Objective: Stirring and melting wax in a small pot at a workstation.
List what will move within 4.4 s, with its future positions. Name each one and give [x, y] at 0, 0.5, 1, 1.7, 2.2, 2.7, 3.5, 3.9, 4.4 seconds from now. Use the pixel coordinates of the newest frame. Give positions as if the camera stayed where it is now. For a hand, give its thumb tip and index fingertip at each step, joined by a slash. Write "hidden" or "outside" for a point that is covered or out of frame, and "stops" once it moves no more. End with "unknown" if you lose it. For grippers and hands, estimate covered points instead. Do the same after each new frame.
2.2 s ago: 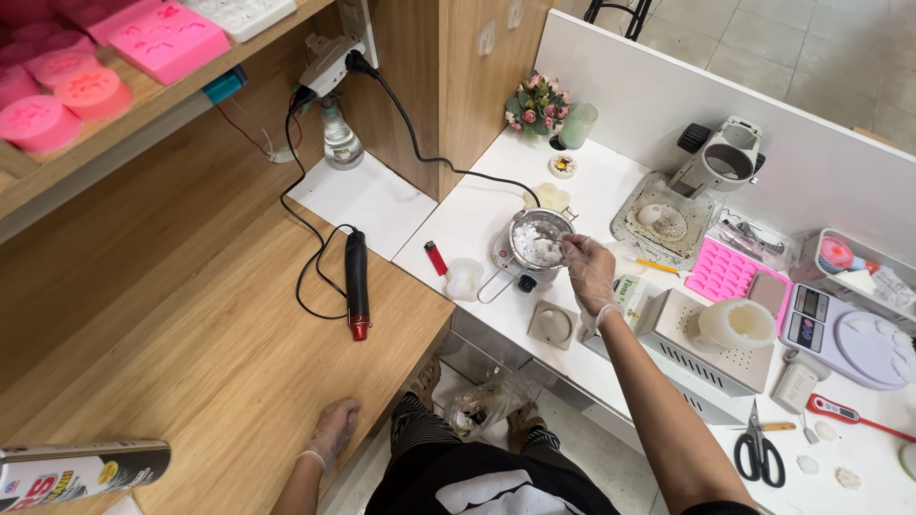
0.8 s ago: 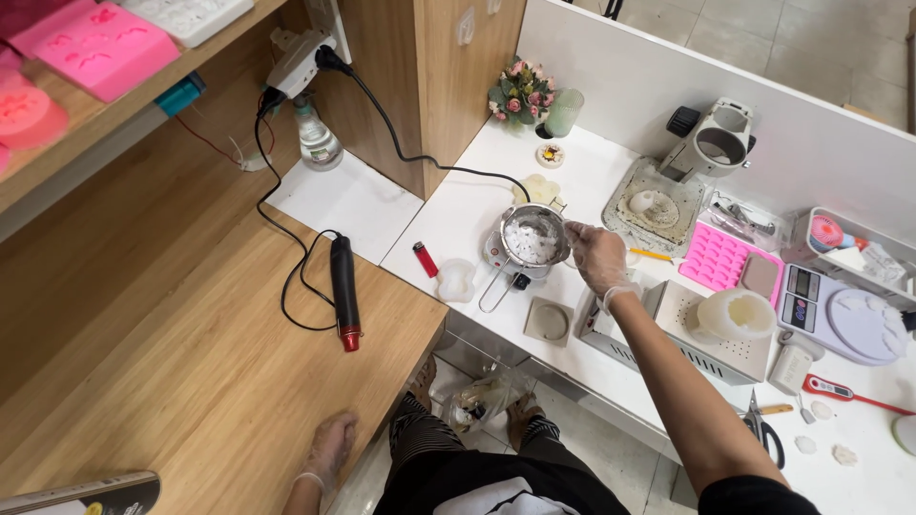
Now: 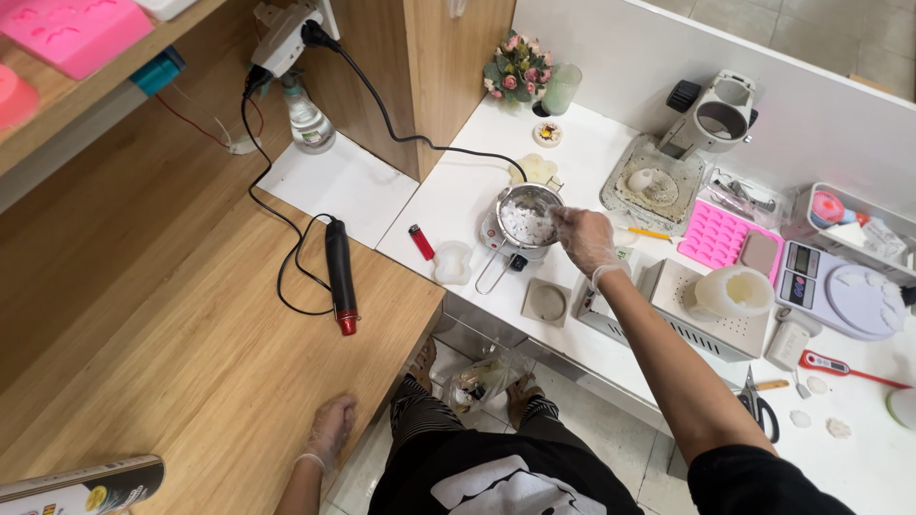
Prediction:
small metal stirring spoon: [537, 209] [553, 207] [555, 197] [555, 204] [553, 196] [555, 203] [556, 214] stops
right hand: [556, 213]/[555, 210] [575, 211]/[576, 208] [582, 201]/[576, 198] [574, 192]/[564, 194] [569, 193]/[565, 193] [570, 187]/[568, 185] [571, 213]/[567, 204] [577, 202]/[574, 203] [578, 213]/[570, 206]

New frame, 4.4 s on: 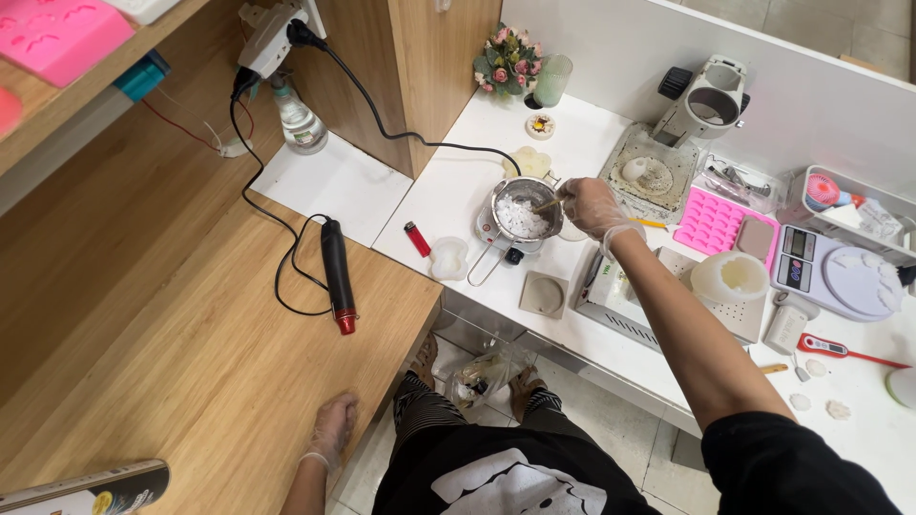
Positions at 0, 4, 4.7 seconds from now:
left hand: [354, 393]/[352, 407] [436, 382]/[439, 377] [500, 391]/[496, 398]

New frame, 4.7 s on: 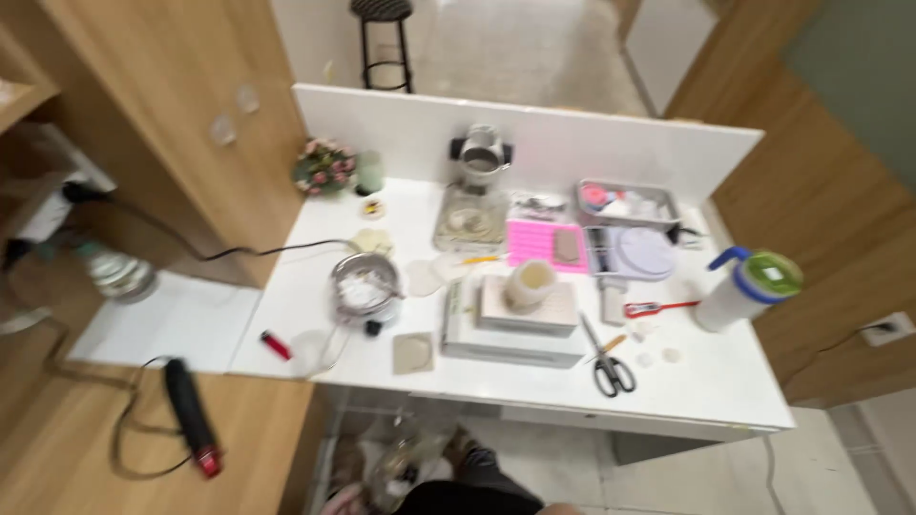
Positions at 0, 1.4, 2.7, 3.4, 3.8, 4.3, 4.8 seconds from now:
small metal stirring spoon: [386, 289] [386, 289] [366, 298] [363, 285] [347, 297] stops
left hand: [405, 467]/[404, 477] [354, 491]/[358, 510] [297, 445]/[267, 409] stops

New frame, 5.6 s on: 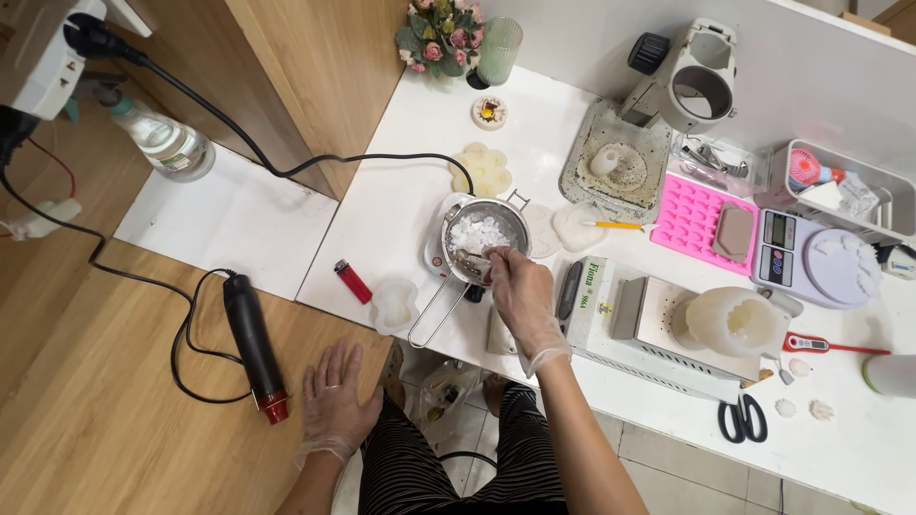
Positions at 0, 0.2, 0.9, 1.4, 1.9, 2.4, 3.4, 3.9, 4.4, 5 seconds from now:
small metal stirring spoon: [477, 256] [478, 238] [496, 259] [518, 247] [507, 242] [513, 243] [517, 264] [502, 249] [498, 266] [498, 256]
right hand: [495, 257]/[487, 256] [500, 251]/[490, 245] [519, 256]/[512, 254] [542, 235]/[530, 241] [553, 239]/[534, 244] [537, 235]/[530, 238] [527, 267]/[520, 260] [548, 247]/[530, 248] [509, 272]/[507, 268] [537, 243]/[522, 250]

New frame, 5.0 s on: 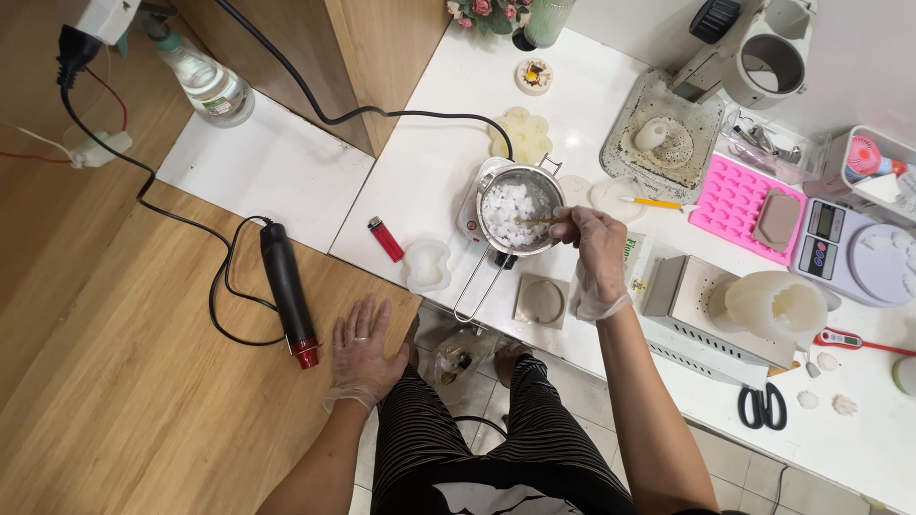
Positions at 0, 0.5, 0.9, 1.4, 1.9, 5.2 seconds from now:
small metal stirring spoon: [535, 220] [540, 228] [547, 218] [518, 235] [540, 238] hidden
right hand: [578, 210]/[560, 216] [556, 227]/[551, 224] [573, 210]/[564, 214] [554, 227]/[539, 230] [563, 235]/[560, 235] unknown

